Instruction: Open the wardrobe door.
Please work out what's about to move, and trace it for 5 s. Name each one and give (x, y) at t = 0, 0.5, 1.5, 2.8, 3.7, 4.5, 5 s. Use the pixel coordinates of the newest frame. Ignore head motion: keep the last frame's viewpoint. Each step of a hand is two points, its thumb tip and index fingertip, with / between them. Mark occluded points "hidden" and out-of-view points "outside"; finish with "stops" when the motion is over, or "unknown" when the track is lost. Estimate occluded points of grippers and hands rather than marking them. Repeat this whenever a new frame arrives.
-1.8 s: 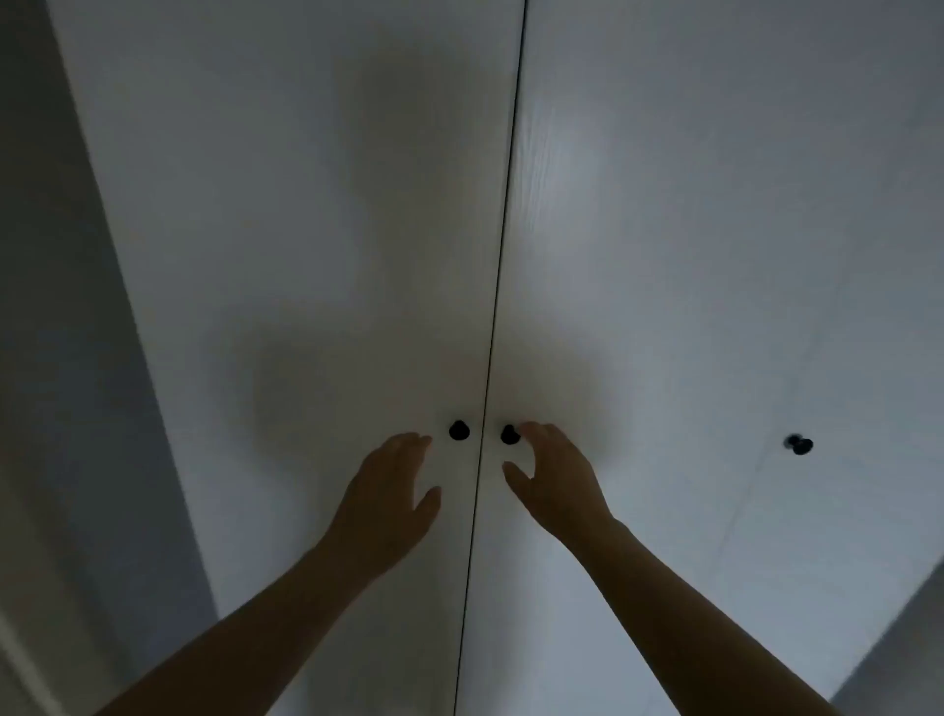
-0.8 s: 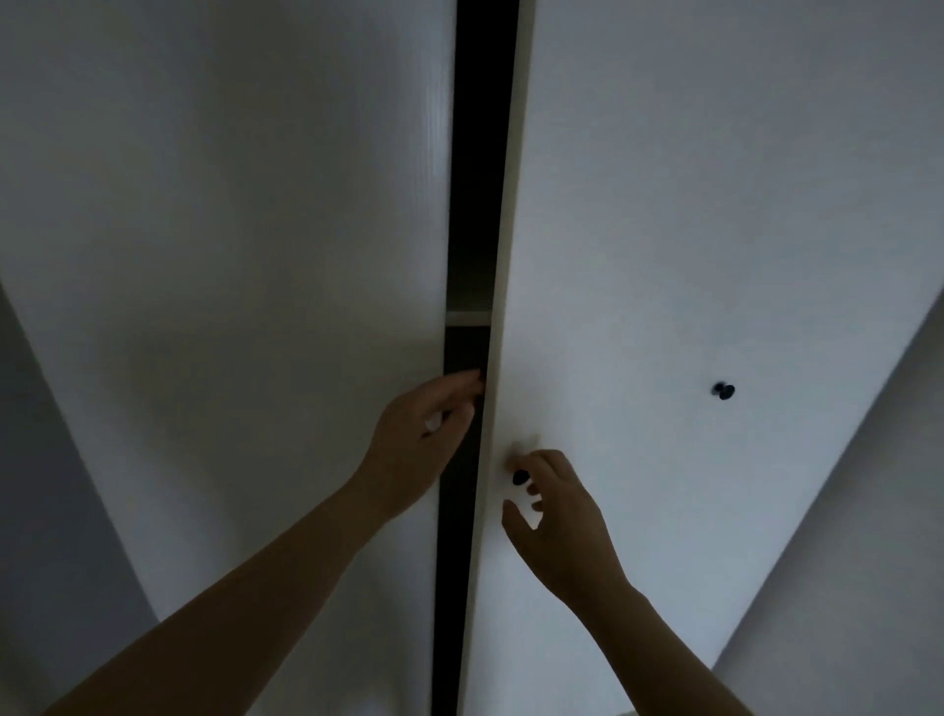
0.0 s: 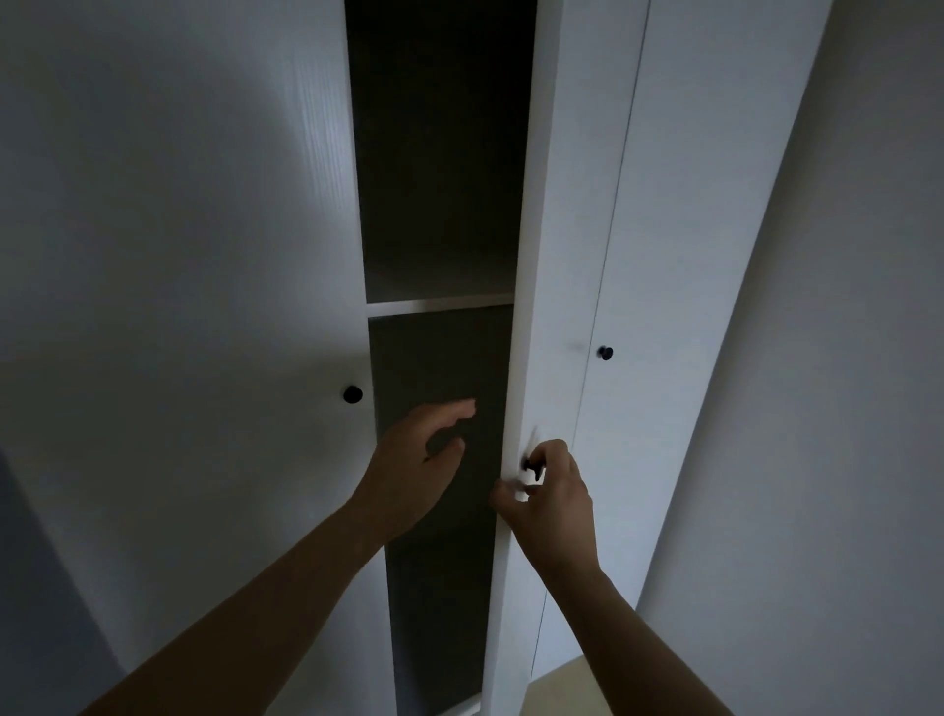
white wardrobe door: (553, 354) (644, 368) (655, 358) stops
white wardrobe door: (192, 340) (192, 340) (192, 340) (216, 338) (247, 379) outside outside
left hand: (460, 434)/(474, 399) (540, 504)/(542, 468) (545, 516)/(550, 495) (373, 416)/(371, 402) (287, 535)/(271, 501) outside unknown
right hand: (495, 483)/(524, 467) (669, 513)/(690, 495) (683, 504)/(674, 484) (442, 367)/(435, 363) (371, 379)/(369, 388) outside unknown

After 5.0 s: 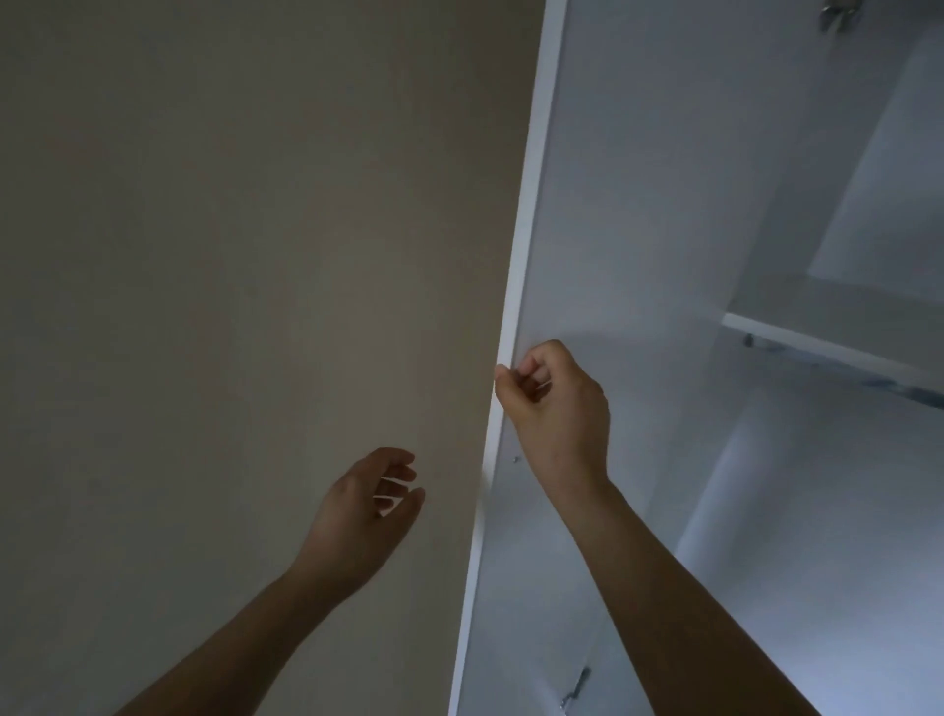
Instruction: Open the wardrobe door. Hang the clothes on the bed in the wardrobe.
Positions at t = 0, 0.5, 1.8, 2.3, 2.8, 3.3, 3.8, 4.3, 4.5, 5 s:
white wardrobe door: (619, 325) (574, 339) hidden hidden hidden hidden hidden hidden hidden hidden
left hand: (418, 493)/(418, 463) (444, 501)/(447, 488) unknown
right hand: (500, 366)/(521, 380) (530, 408)/(536, 411) unknown

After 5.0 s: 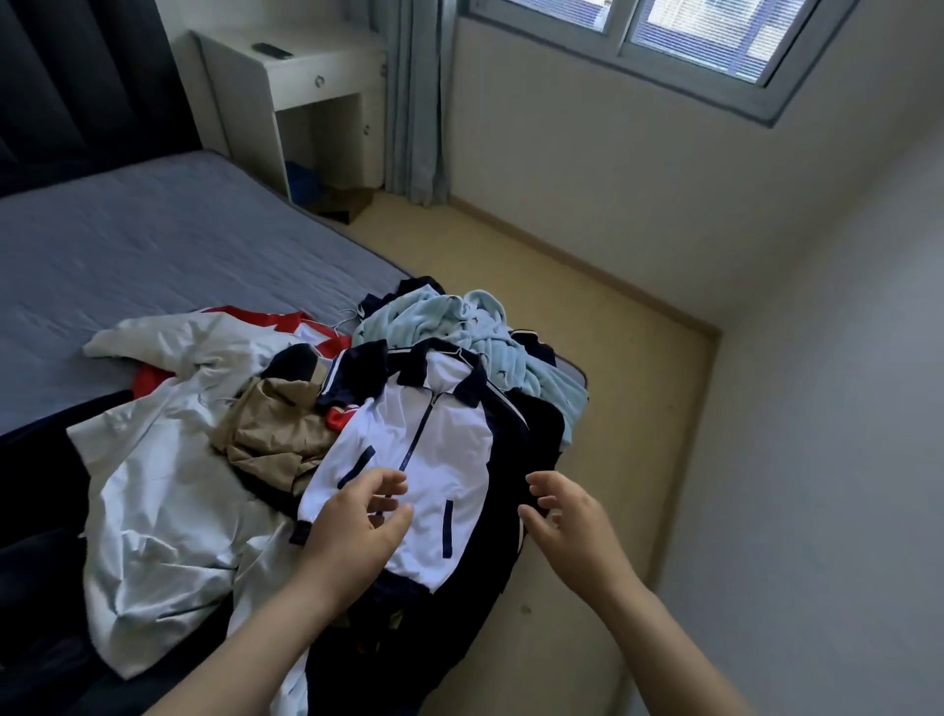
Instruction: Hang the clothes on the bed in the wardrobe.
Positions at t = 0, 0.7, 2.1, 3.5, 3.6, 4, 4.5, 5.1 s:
white and navy jacket on hanger: (406, 461) (406, 461) (398, 448) (393, 467) (394, 465) (409, 471) (397, 456) (380, 444)
black garment on hanger: (509, 480) (509, 480) (509, 480) (507, 436) (508, 435) (508, 436) (508, 420) (536, 373)
left hand: (407, 502)/(410, 479) (455, 380)/(460, 364) (457, 365)/(451, 370) (447, 395)/(444, 395) (447, 396)/(444, 395) (442, 400)/(439, 397) (401, 385)/(396, 381) (380, 343)/(375, 339)
right hand: (518, 502)/(522, 474) (524, 375)/(523, 366) (467, 384)/(470, 381) (505, 391)/(509, 392) (504, 390)/(507, 392) (497, 374)/(499, 383) (499, 341)/(512, 350) (532, 262)/(538, 289)

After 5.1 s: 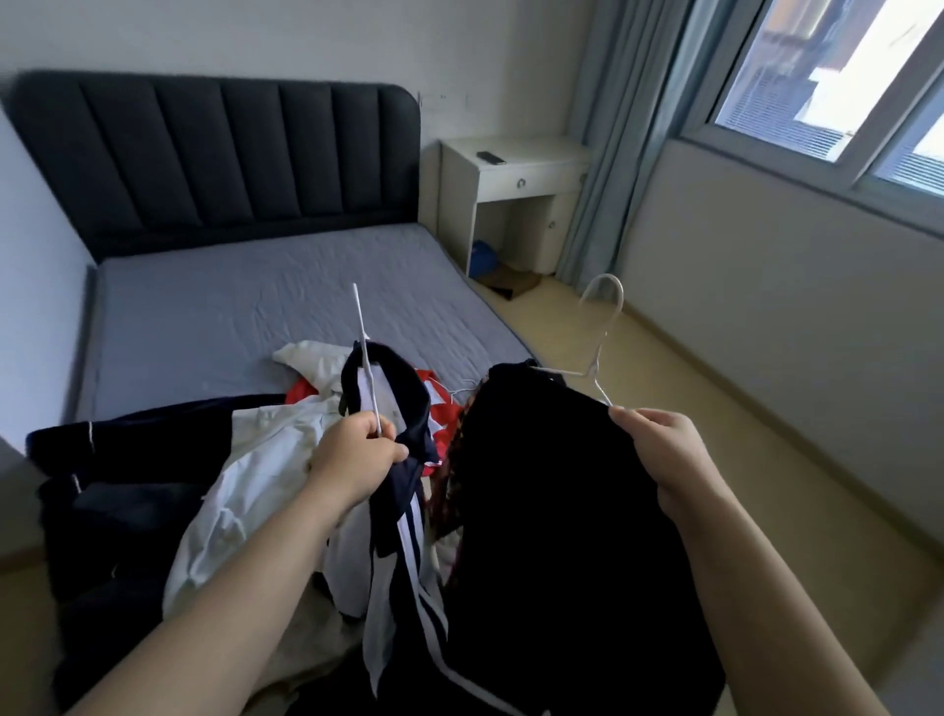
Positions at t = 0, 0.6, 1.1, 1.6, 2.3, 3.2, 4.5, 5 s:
white and navy jacket on hanger: (391, 539) (477, 499) (402, 567) outside hidden hidden hidden hidden
black garment on hanger: (568, 546) (740, 473) (702, 473) (336, 636) outside hidden hidden hidden
left hand: (400, 449)/(388, 446) (454, 383)/(456, 383) (349, 392)/(372, 395) outside unknown
right hand: (605, 413)/(607, 443) (722, 295)/(700, 331) (658, 297)/(637, 330) (376, 360)/(379, 409) outside unknown

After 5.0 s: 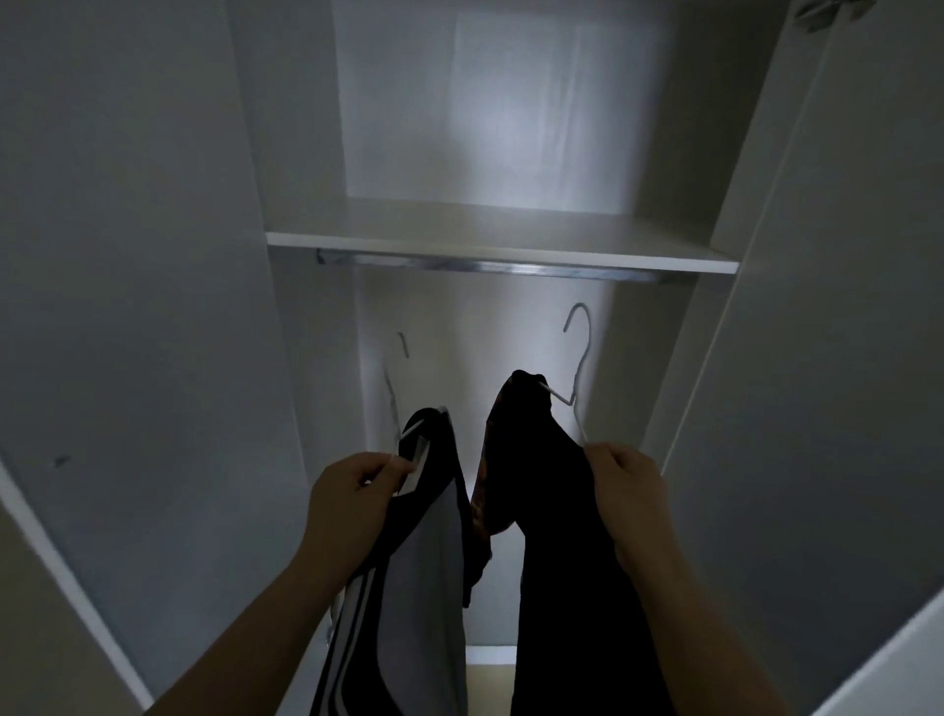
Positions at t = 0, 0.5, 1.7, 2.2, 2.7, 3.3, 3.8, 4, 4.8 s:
white and navy jacket on hanger: (406, 583) (362, 424) (333, 398) (352, 371) (357, 369) (353, 364) (350, 365) (354, 364) (362, 352)
black garment on hanger: (568, 561) (464, 418) (383, 389) (394, 360) (402, 354) (387, 338) (383, 342) (390, 355) (387, 342)
left hand: (400, 453)/(417, 462) (378, 385)/(392, 391) (338, 332)/(343, 346) (350, 294)/(355, 298) (360, 304)/(364, 314) (362, 313)/(357, 312) (356, 321)/(353, 319) (359, 323)/(356, 321) (377, 342)/(367, 330)
right hand: (590, 450)/(595, 474) (516, 384)/(513, 395) (425, 354)/(427, 361) (426, 343)/(430, 350) (430, 340)/(433, 348) (413, 311)/(415, 320) (403, 299)/(403, 307) (404, 312)/(401, 323) (412, 337)/(420, 329)

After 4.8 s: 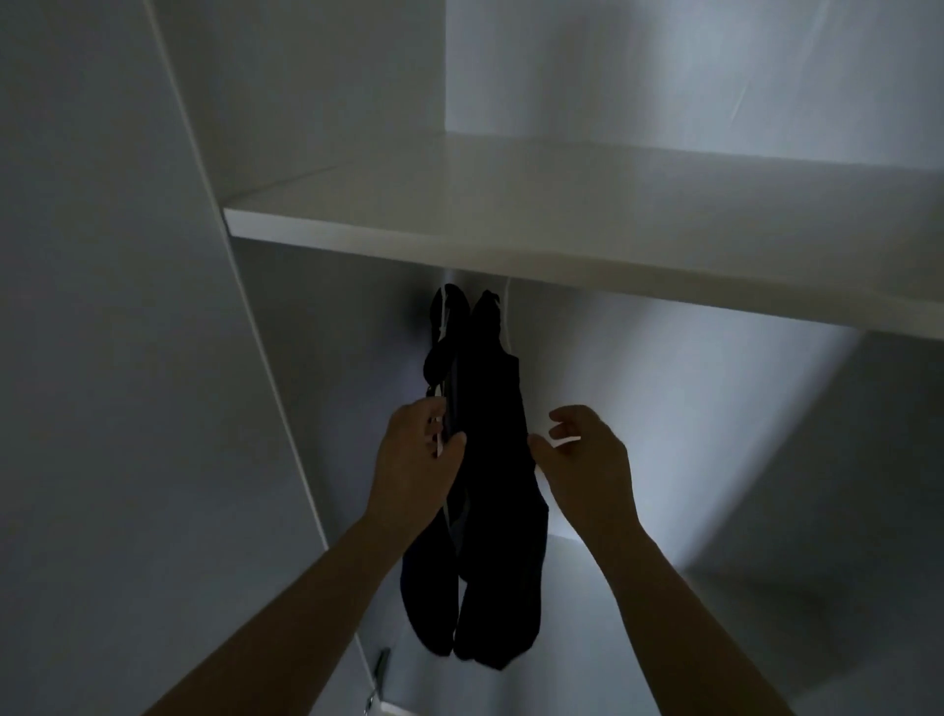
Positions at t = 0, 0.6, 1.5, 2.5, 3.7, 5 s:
left hand: (459, 435)/(445, 404) (593, 638)/(594, 588) unknown
right hand: (530, 436)/(547, 417) (723, 687)/(751, 650) unknown

